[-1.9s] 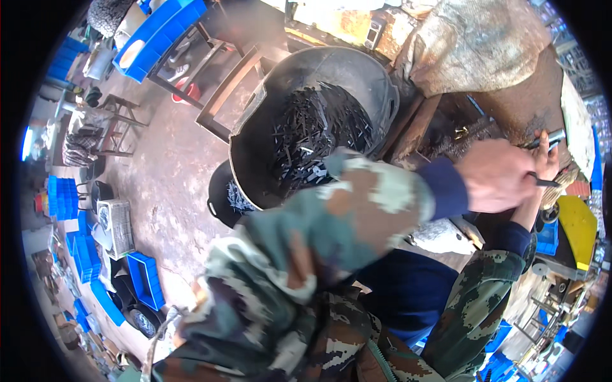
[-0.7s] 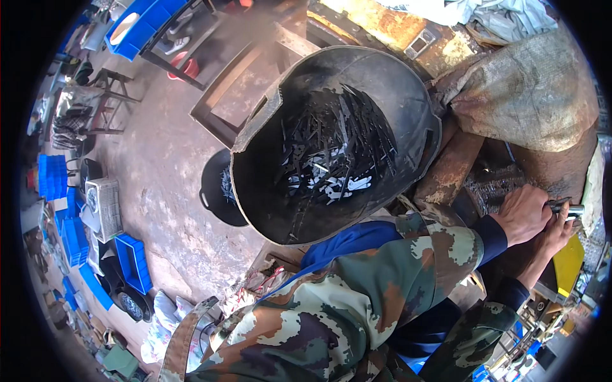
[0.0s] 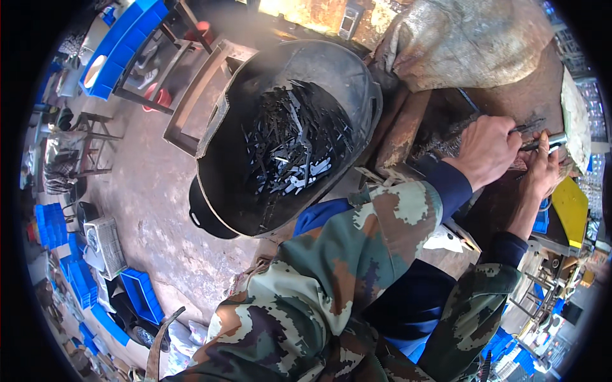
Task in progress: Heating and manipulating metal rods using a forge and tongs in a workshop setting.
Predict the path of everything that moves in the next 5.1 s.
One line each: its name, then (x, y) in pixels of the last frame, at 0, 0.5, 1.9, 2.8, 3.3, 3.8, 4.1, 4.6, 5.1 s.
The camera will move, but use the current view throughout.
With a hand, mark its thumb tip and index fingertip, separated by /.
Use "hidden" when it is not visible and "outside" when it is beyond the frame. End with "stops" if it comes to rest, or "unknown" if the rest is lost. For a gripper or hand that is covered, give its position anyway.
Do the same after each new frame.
metal clamp jig with lever handle: (529, 145) (518, 170) (471, 230) (471, 230) (471, 230) (471, 230) (471, 230) (468, 231) (490, 221)
dark flat metal blank: (523, 127) (533, 141) (460, 152) (493, 145) (479, 139) (455, 153) (468, 162) (454, 119) hidden
curved silvery metal blank: (469, 100) hidden hidden (558, 270) (536, 206) (514, 214) (514, 220) (514, 220) hidden
dark metal blank with shiny tip: hidden hidden (514, 203) (527, 215) (521, 212) (516, 224) (507, 231) hidden hidden
left hand: (516, 136)/(504, 142) (530, 155)/(515, 155) (452, 153)/(448, 148) (487, 156)/(481, 160) (470, 147)/(470, 147) (451, 157)/(458, 154) (460, 159)/(463, 153) (450, 127)/(442, 122) (467, 108)/(462, 107)
right hand: (544, 136)/(543, 132) (536, 164)/(535, 161) (506, 202)/(500, 195) (521, 203)/(518, 192) (515, 201)/(510, 192) (510, 215)/(506, 207) (502, 226)/(501, 217) (451, 269)/(451, 253) (473, 241)/(487, 228)

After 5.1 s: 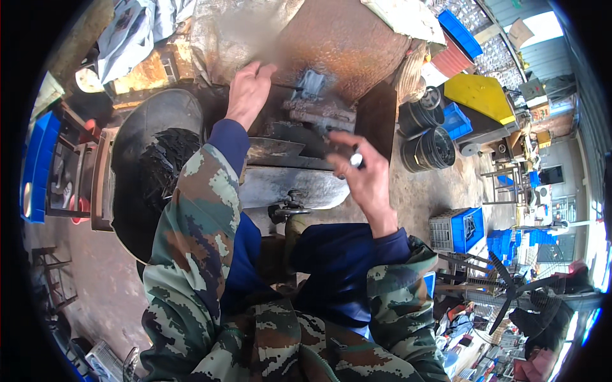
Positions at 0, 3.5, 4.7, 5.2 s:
left hand: (269, 68)/(271, 71) (274, 206)/(278, 215) (290, 215)/(291, 217) (286, 216)/(283, 221)

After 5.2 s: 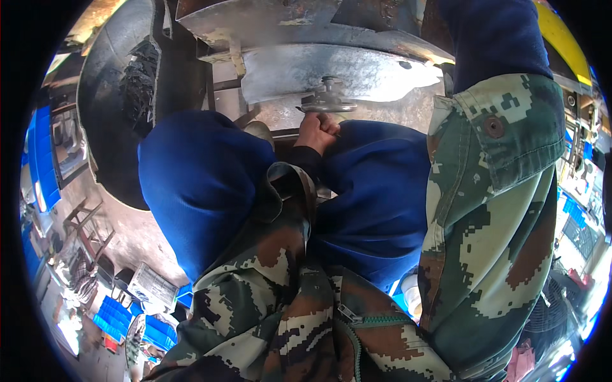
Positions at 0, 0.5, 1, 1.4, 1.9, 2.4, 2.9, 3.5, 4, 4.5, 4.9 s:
metal clamp jig with lever handle: hidden outside hidden hidden hidden hidden outside (277, 12) outside stops
dark flat metal blank: hidden (299, 115) (333, 30) hidden hidden hidden hidden hidden outside hidden hidden
left hand: (322, 108)/(317, 116) (317, 114)/(326, 119) (364, 79)/(377, 85) unknown

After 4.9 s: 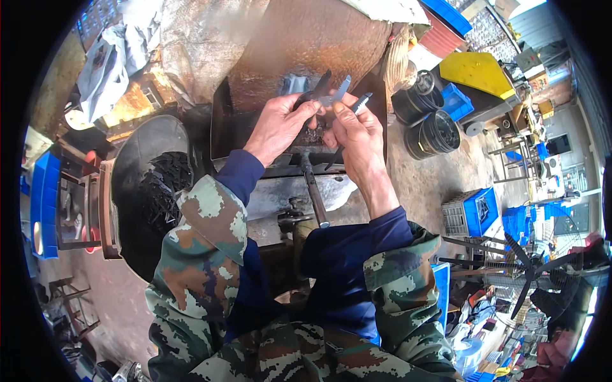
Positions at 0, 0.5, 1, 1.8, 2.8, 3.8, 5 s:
metal clamp jig with lever handle: (305, 160) (305, 160) (305, 160) (305, 160) (305, 160) (312, 162) (292, 84)
dark flat metal blank: (314, 92) (328, 112) (346, 139) (347, 142) (270, 106) (256, 97) (257, 63)
curved silvery metal blank: (332, 97) (337, 100) (344, 97) (349, 99) (289, 116) (286, 116) hidden
dark metal blank with shiny tip: (360, 104) (365, 105) (365, 106) (363, 108) (359, 140) hidden (344, 43)
left hand: (316, 103)/(322, 110) (323, 117)/(321, 113) (332, 136)/(322, 127) (332, 139)/(320, 130) (269, 109)/(272, 108) (260, 102)/(256, 99) (257, 72)/(259, 74)
right hand: (340, 104)/(332, 94) (346, 105)/(334, 96) (351, 106)/(336, 89) (346, 106)/(332, 103) (342, 139)/(336, 134) (335, 200)/(317, 184) (322, 41)/(325, 44)

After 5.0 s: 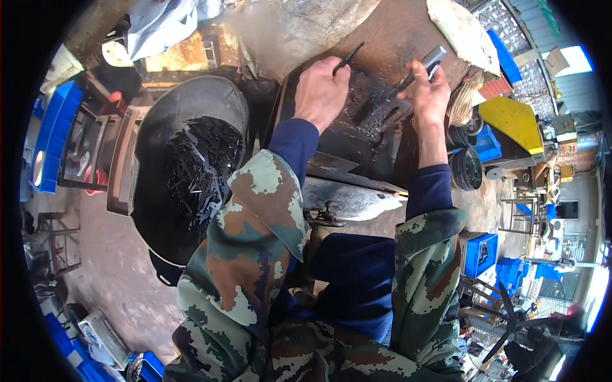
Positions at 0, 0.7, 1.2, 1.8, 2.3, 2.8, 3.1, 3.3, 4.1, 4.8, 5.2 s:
metal clamp jig with lever handle: (385, 97) (388, 89) (381, 91) (386, 91) (389, 90) (387, 91) (389, 90) (382, 90) (376, 106) (386, 89) (387, 91)
dark flat metal blank: (347, 59) (387, 157) (367, 231) (379, 225) (388, 233) (386, 228) (386, 226) (385, 226) (370, 221) (358, 217) (353, 215)
dark metal blank with shiny tip: (432, 72) (427, 63) (423, 58) (432, 59) (433, 58) (432, 59) (434, 59) hidden hidden hidden hidden
left hand: (346, 69)/(344, 71) (387, 169)/(390, 174) (363, 239)/(364, 241) (375, 231)/(368, 236) (383, 238)/(382, 244) (390, 233)/(376, 243) (392, 231)/(378, 239) (391, 230)/(375, 238) (374, 223)/(361, 224) (353, 225)/(345, 224) (352, 224)/(344, 228)
right hand: (414, 62)/(413, 64) (412, 52)/(411, 54) (406, 51)/(404, 52) (413, 52)/(410, 55) (413, 53)/(410, 54) (414, 53)/(410, 55) (416, 52)/(412, 53) (414, 50)/(411, 51) (415, 46)/(413, 45) (413, 52)/(409, 53) (413, 51)/(409, 53)

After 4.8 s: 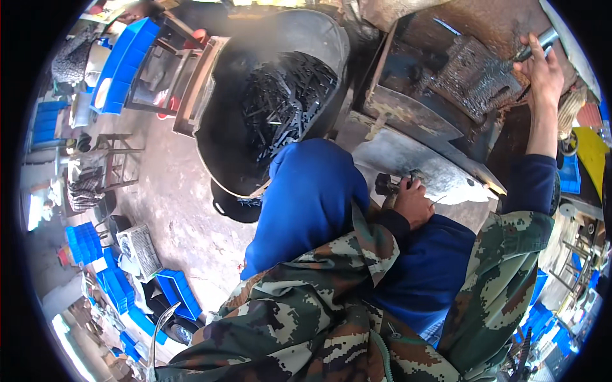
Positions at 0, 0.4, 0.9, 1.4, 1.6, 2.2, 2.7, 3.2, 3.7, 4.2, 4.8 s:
metal clamp jig with lever handle: (499, 69) (500, 71) (503, 70) (513, 67) (505, 68) (514, 65) (522, 63) (465, 146) stops
dark flat metal blank: (439, 200) (435, 196) (481, 179) (525, 62) (514, 69) (541, 76) (513, 66) (487, 59) (459, 84) (508, 82) (465, 81)
curved silvery metal blank: (447, 27) (447, 27) (452, 29) (456, 32) (448, 27) (452, 29) (446, 31) (469, 48) (493, 69) (518, 95) (516, 127)
dark metal blank with shiny tip: hidden hidden (548, 54) (550, 58) (548, 55) (549, 58) (546, 82) (538, 110) (526, 143) (540, 132) (540, 138)
left hand: (432, 206)/(424, 203) (431, 205)/(422, 206) (483, 189)/(477, 190) (518, 75)/(513, 87) (503, 77)/(496, 83) (524, 87)/(515, 81) (513, 70)/(500, 71) (478, 67)/(467, 62) (449, 86)/(447, 82) (501, 94)/(495, 104) (449, 79)/(451, 80)
right hand: (529, 38)/(524, 38) (529, 37)/(524, 39) (532, 40)/(529, 40) (535, 43)/(534, 41) (532, 40)/(531, 38) (533, 44)/(532, 42) (525, 50)/(525, 50) (463, 205)/(456, 184) (512, 134)/(504, 126) (530, 120)/(523, 108) (525, 124)/(519, 115)

